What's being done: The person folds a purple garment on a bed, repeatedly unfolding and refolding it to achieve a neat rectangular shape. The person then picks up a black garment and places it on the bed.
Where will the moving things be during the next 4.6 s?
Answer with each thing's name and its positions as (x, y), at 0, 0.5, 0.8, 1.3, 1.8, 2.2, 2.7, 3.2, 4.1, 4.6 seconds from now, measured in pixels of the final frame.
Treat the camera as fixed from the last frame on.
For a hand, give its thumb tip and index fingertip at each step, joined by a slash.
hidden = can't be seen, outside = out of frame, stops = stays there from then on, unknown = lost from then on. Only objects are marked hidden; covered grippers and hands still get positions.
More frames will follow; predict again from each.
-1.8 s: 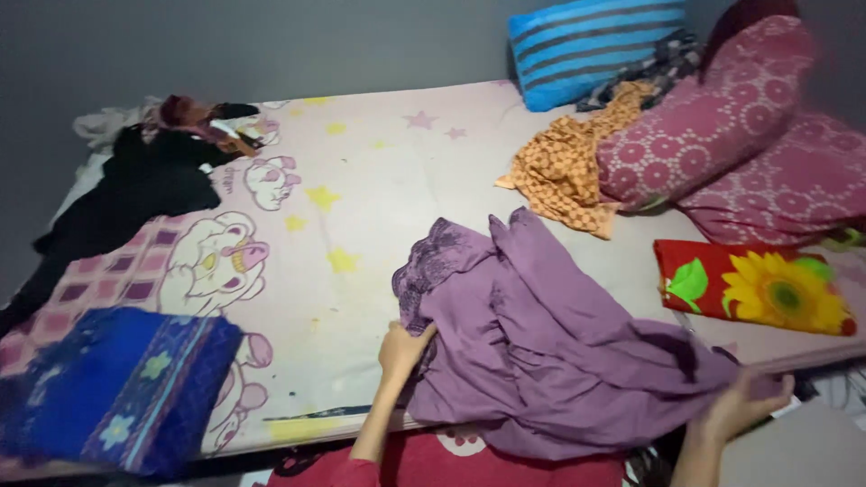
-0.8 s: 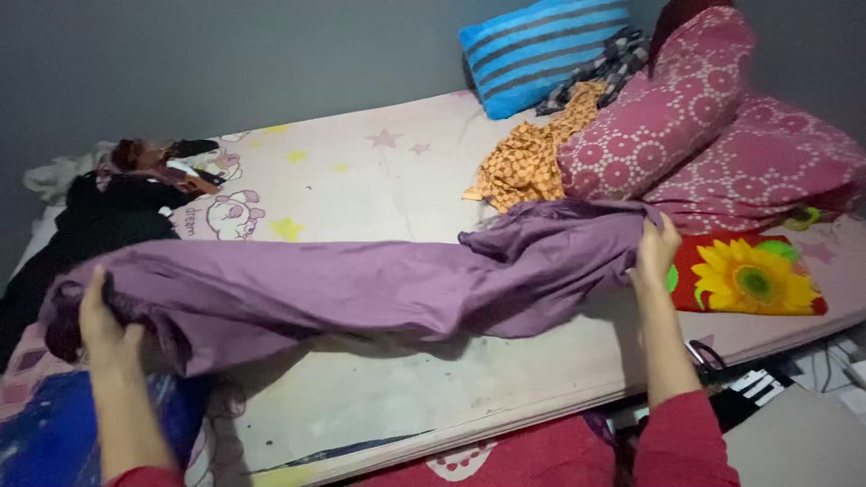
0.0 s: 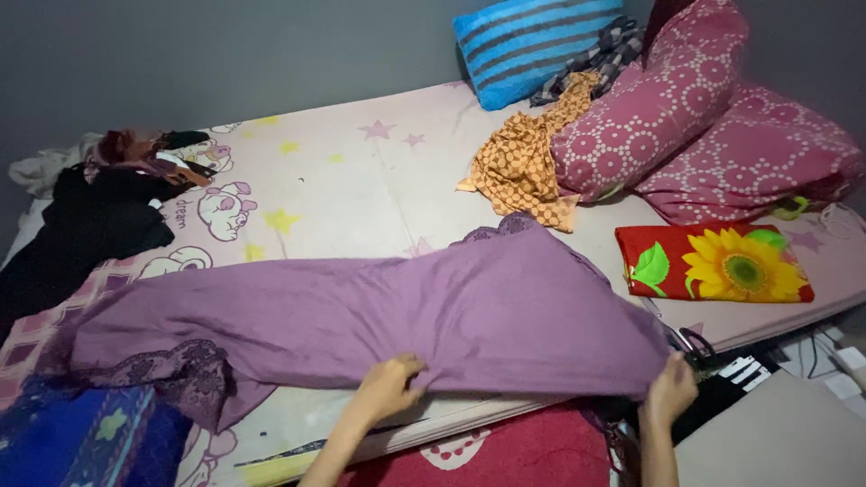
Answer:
purple lace-trimmed garment: (406, 322) (407, 341) (404, 349) (390, 347) (392, 347) (393, 359) (332, 165) (387, 225) (408, 254) (447, 259)
left hand: (422, 394)/(425, 373) (376, 301)/(372, 269) (376, 314)/(379, 296) (322, 352)/(326, 332) (257, 430)/(258, 419) (254, 399)/(267, 351) (158, 179)/(154, 124) (169, 344)/(186, 315) (367, 307)/(377, 292) (390, 391)/(409, 355)
right hand: (668, 352)/(663, 354) (591, 288)/(591, 279) (520, 278)/(503, 248) (543, 305)/(532, 300) (543, 385)/(516, 325) (545, 384)/(520, 323) (520, 128)/(510, 110) (609, 265)/(608, 228) (560, 354)/(563, 322) (570, 355)/(568, 328)

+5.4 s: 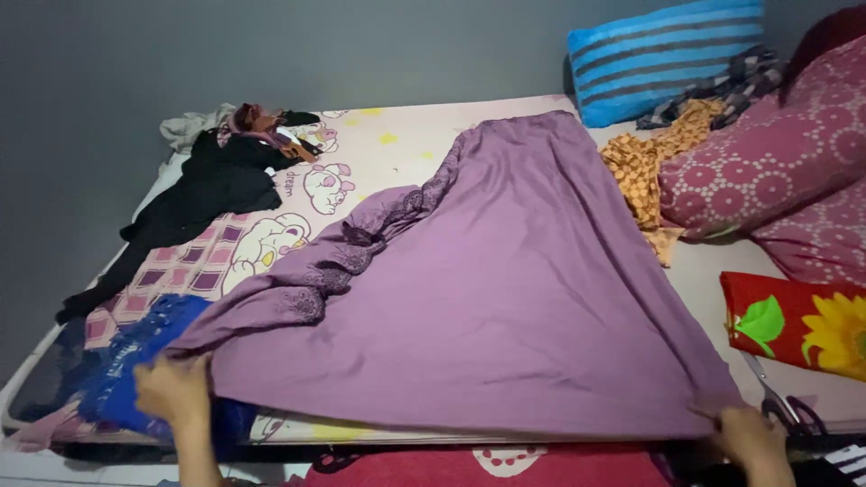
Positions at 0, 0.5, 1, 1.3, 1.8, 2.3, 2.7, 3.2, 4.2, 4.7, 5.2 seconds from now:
purple lace-trimmed garment: (501, 298) (500, 311) (522, 301) (528, 299) (524, 299) (522, 299) (518, 288) (516, 239) (508, 228) (518, 249) (520, 302)
left hand: (210, 354)/(174, 358) (241, 303)/(254, 300) (404, 309)/(410, 301) (472, 392)/(469, 345) (346, 418)/(358, 399) (315, 403)/(318, 396) (394, 327)/(385, 308) (404, 332)/(391, 308) (386, 316)/(381, 302) (397, 330)/(385, 307) (389, 332)/(381, 310)
right hand: (706, 442)/(711, 413) (672, 455)/(686, 407) (536, 339)/(500, 341) (540, 336)/(546, 325) (593, 347)/(589, 341) (549, 412)/(564, 411) (461, 234)/(469, 246) (439, 203)/(438, 206) (455, 155)/(461, 156) (485, 195)/(498, 203) (509, 294)/(514, 299)

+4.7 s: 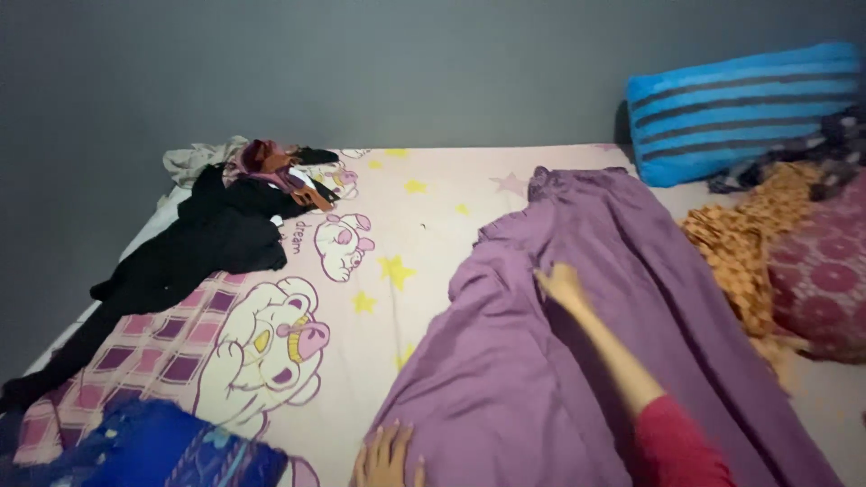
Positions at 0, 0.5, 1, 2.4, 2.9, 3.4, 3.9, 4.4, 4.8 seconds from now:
purple lace-trimmed garment: (582, 352) (599, 447) (605, 453) (614, 469) (610, 486) outside (609, 473) (596, 450) (586, 476)
left hand: (422, 458)/(408, 424) (415, 472)/(406, 436) outside/(376, 463) outside outside outside outside outside outside
right hand: (534, 270)/(549, 280) (582, 431)/(588, 437) (714, 482)/(730, 454) outside outside outside outside (490, 365)/(492, 364) (415, 220)/(407, 172)

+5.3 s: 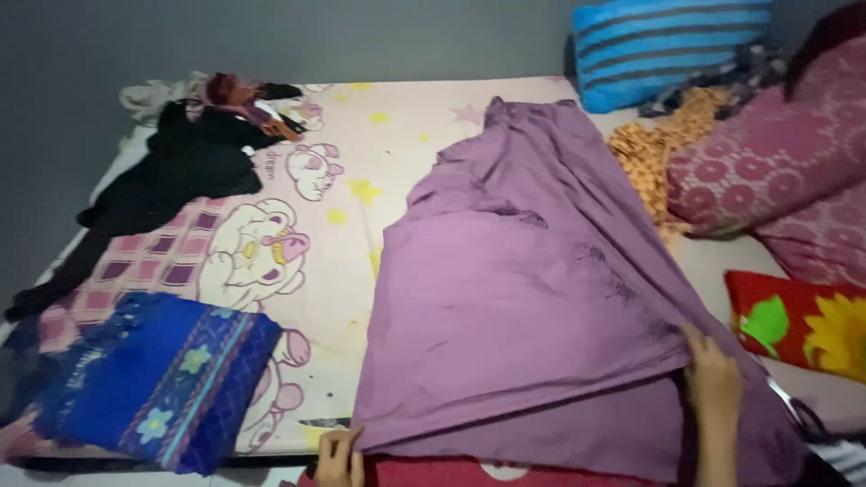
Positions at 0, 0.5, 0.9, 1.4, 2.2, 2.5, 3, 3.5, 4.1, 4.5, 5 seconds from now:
purple lace-trimmed garment: (541, 304) (549, 317) (550, 319) (547, 320) (548, 275) (537, 244) (537, 237) (541, 233) (535, 230) (539, 234) (534, 227)
left hand: (351, 446)/(360, 425) (353, 457)/(371, 444) (350, 452)/(360, 432) (348, 460)/(360, 445) (394, 288)/(388, 293) (399, 289)/(394, 290) (401, 291)/(399, 288) (406, 294)/(404, 290) (388, 280)/(388, 283) (391, 282)/(392, 285) (393, 289)/(397, 295)
right hand: (690, 359)/(678, 315) (730, 461)/(710, 407) (731, 477)/(721, 427) (721, 451)/(739, 447) (462, 215)/(464, 208) (416, 204)/(418, 175) (476, 228)/(498, 228) (469, 180)/(478, 178) (485, 148)/(487, 144) (474, 226)/(476, 190) (458, 185)/(459, 178)

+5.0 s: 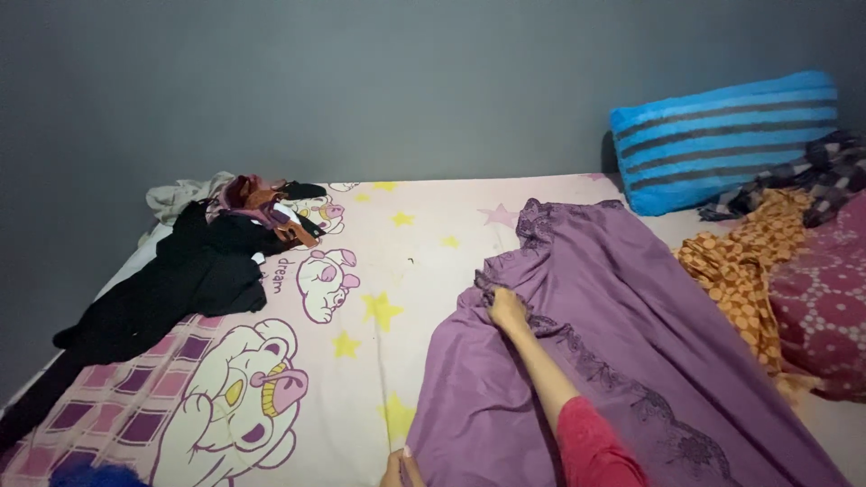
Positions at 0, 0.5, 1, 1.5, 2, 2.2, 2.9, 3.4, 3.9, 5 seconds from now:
purple lace-trimmed garment: (589, 365) (580, 346) (595, 380) (627, 466) outside outside outside outside outside outside
left hand: (408, 449)/(412, 453) (399, 449)/(407, 451) (397, 444)/(399, 445) (397, 440)/(396, 450) (407, 466)/(396, 477) (407, 453)/(392, 459) outside outside outside (478, 442)/(481, 433)
right hand: (489, 303)/(491, 294) (517, 214)/(525, 204) (577, 312)/(588, 324) (692, 400)/(705, 405) outside outside outside outside unknown

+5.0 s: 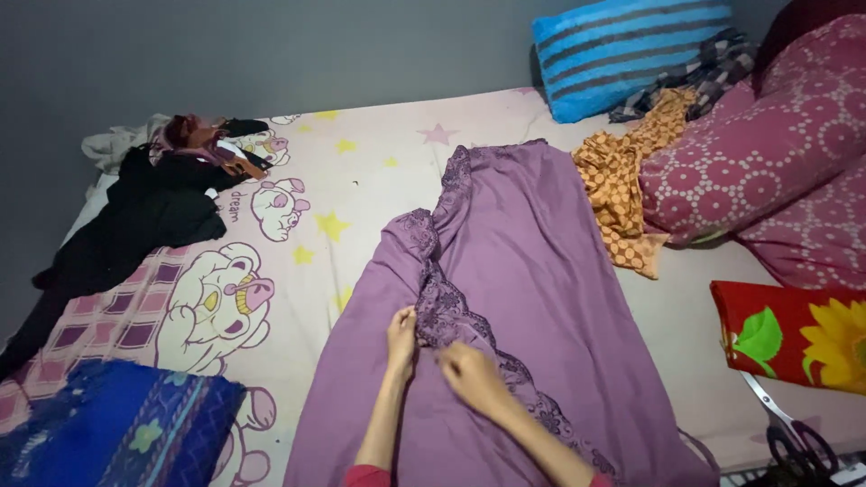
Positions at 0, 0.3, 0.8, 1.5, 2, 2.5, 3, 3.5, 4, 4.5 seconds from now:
purple lace-trimmed garment: (501, 338) (501, 323) (496, 281) (497, 258) (494, 255) (490, 245) (479, 244) (481, 242) (483, 252) (485, 244)
left hand: (413, 313)/(416, 307) (416, 318)/(421, 310) (410, 267)/(397, 278) (403, 271)/(397, 268) (420, 266)/(425, 260) (361, 281)/(353, 300) (336, 276)/(336, 287) (330, 278)/(327, 278) (384, 261)/(372, 242) (327, 278)/(329, 283)
right hand: (447, 358)/(438, 359) (448, 282)/(446, 278) (432, 250)/(422, 253) (411, 230)/(404, 228) (437, 198)/(435, 185) (378, 176)/(391, 166) (362, 223)/(379, 223) (380, 180)/(378, 149) (403, 244)/(417, 244) (396, 197)/(390, 196)

